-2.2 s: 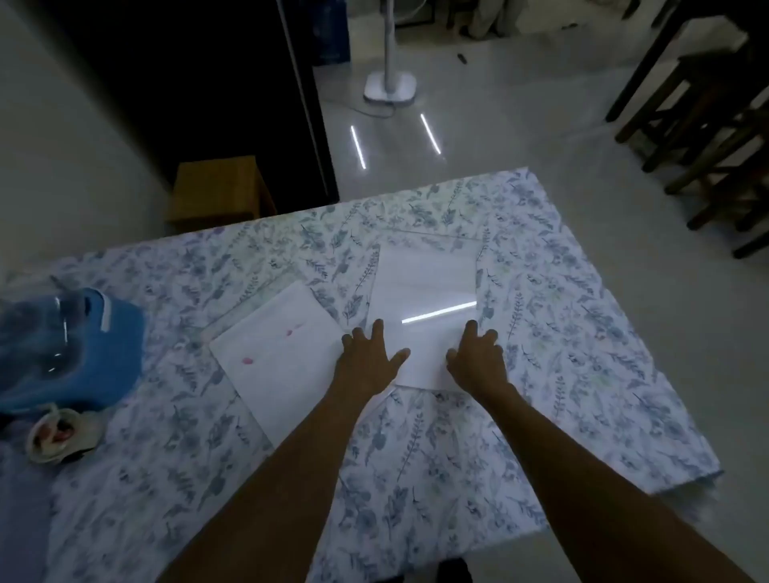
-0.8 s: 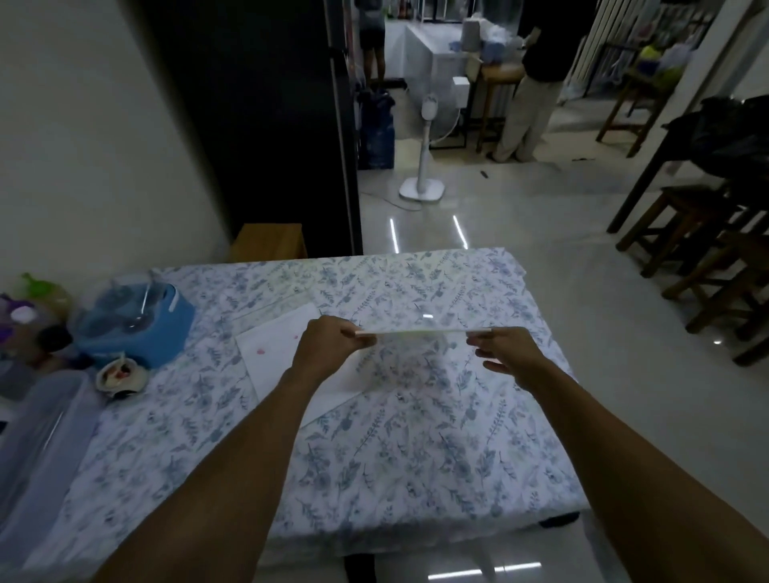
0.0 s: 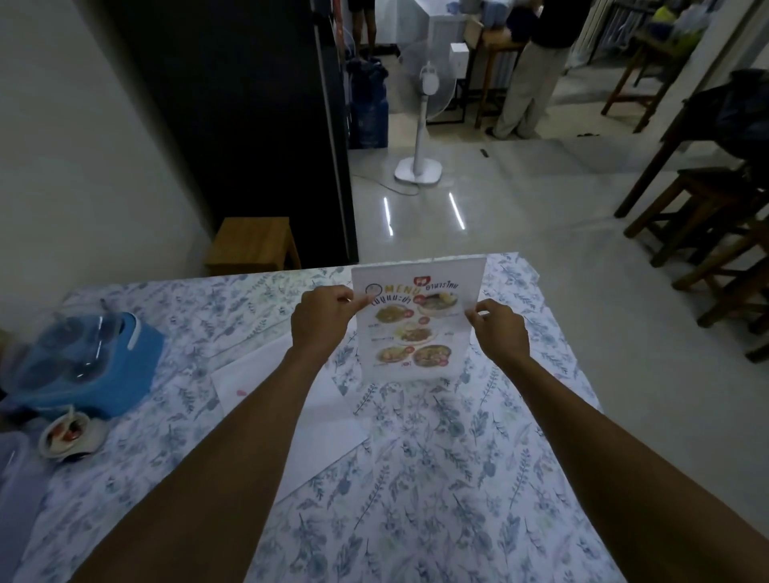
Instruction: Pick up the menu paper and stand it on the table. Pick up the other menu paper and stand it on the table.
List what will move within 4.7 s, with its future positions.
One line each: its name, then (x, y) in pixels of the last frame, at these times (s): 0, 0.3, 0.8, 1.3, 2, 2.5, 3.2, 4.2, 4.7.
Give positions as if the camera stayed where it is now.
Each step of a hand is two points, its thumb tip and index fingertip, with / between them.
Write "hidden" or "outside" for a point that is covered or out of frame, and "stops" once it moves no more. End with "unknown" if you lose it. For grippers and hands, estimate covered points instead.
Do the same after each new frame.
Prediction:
Chinese food menu in clear stand: (306, 411) (306, 411) (306, 411) (306, 411) (306, 411) (258, 415) (234, 518) (223, 373) (243, 349)
left hand: (373, 291)/(357, 305) (370, 287)/(354, 303) (365, 308)/(344, 297) (325, 403)/(303, 397) (265, 427)/(237, 430) (246, 418)/(234, 414) (181, 508)/(209, 476) (184, 388)/(177, 393) (211, 395)/(205, 390)
right hand: (470, 306)/(475, 309) (467, 303)/(472, 306) (464, 321)/(479, 321) (403, 388)/(415, 382) (336, 406)/(351, 401) (329, 406)/(351, 406) (349, 478)/(329, 481) (306, 362)/(313, 358) (307, 376)/(320, 369)

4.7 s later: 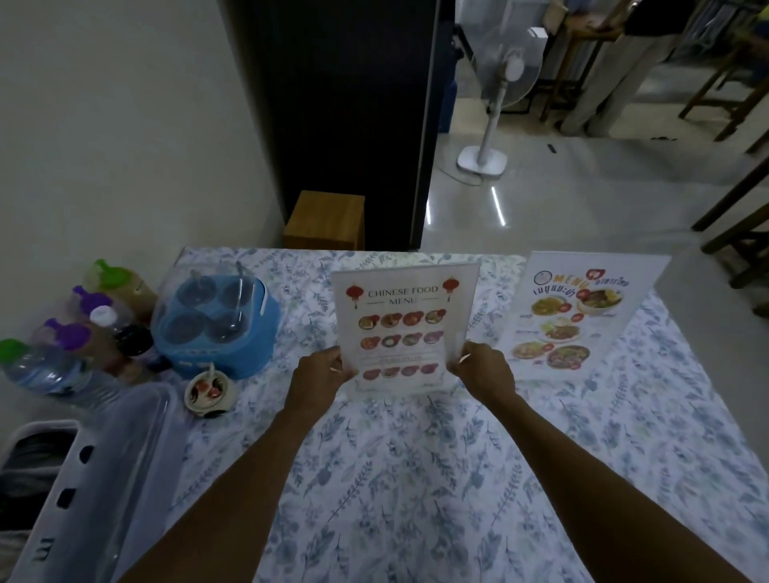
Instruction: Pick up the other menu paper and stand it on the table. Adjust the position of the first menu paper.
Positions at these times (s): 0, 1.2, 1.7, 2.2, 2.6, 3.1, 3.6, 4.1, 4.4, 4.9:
Thai food menu in clear stand: (570, 320) (570, 320) (570, 320) (570, 320) (570, 320) (570, 320) (562, 303) (641, 292) (668, 299) (662, 265)
Chinese food menu in clear stand: (402, 331) (388, 314) stops
left hand: (357, 372)/(350, 366) (358, 362)/(338, 354) (413, 372)/(381, 370) (510, 370)/(471, 364) (518, 366)/(479, 358) (522, 357)/(478, 345) (521, 343)/(482, 335) (590, 331)/(553, 314) (612, 336)/(572, 317) (615, 298)/(576, 287)
right hand: (448, 364)/(457, 358) (449, 378)/(459, 368) (500, 382)/(508, 376) (588, 401)/(596, 398) (595, 402)/(604, 399) (592, 382)/(610, 379) (584, 350)/(587, 342) (656, 347)/(661, 341) (680, 354)/(685, 348) (674, 312)/(679, 309)

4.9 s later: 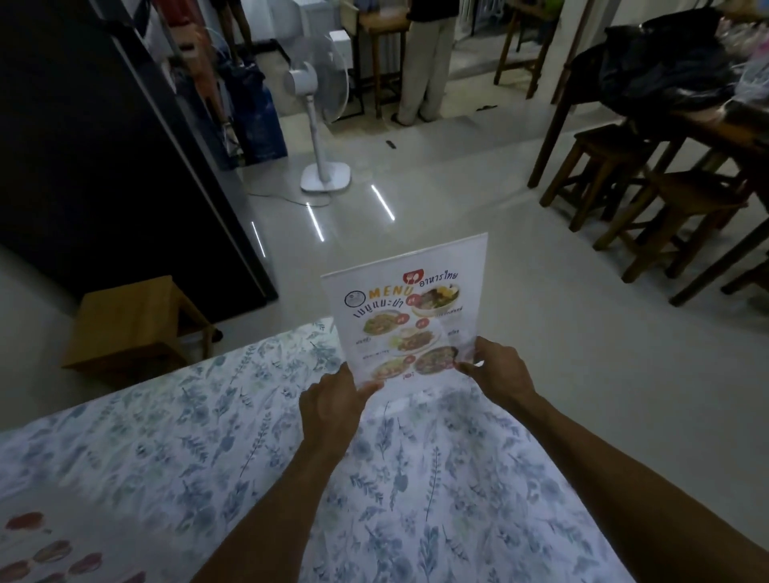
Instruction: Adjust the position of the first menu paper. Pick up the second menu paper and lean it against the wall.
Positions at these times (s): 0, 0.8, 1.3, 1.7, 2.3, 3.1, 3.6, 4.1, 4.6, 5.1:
Thai food menu in clear stand: (410, 327) (399, 257) (395, 254) (394, 255) (396, 256) (399, 258) (399, 258) (399, 258) (399, 258) hidden
Chinese food menu in clear stand: (66, 547) (66, 547) (66, 547) (66, 547) (66, 547) (66, 547) (66, 547) (50, 555) outside outside
left hand: (381, 377)/(347, 370) (380, 303)/(351, 306) (379, 301)/(355, 299) (374, 305)/(357, 301) (373, 307)/(341, 306) (289, 512)/(249, 489) outside outside outside outside
right hand: (454, 362)/(463, 351) (437, 292)/(444, 284) (433, 293)/(444, 286) (438, 297)/(445, 292) (446, 305)/(461, 292) (345, 487)/(367, 460) outside (141, 572)/(158, 527) (58, 467)/(77, 439) outside

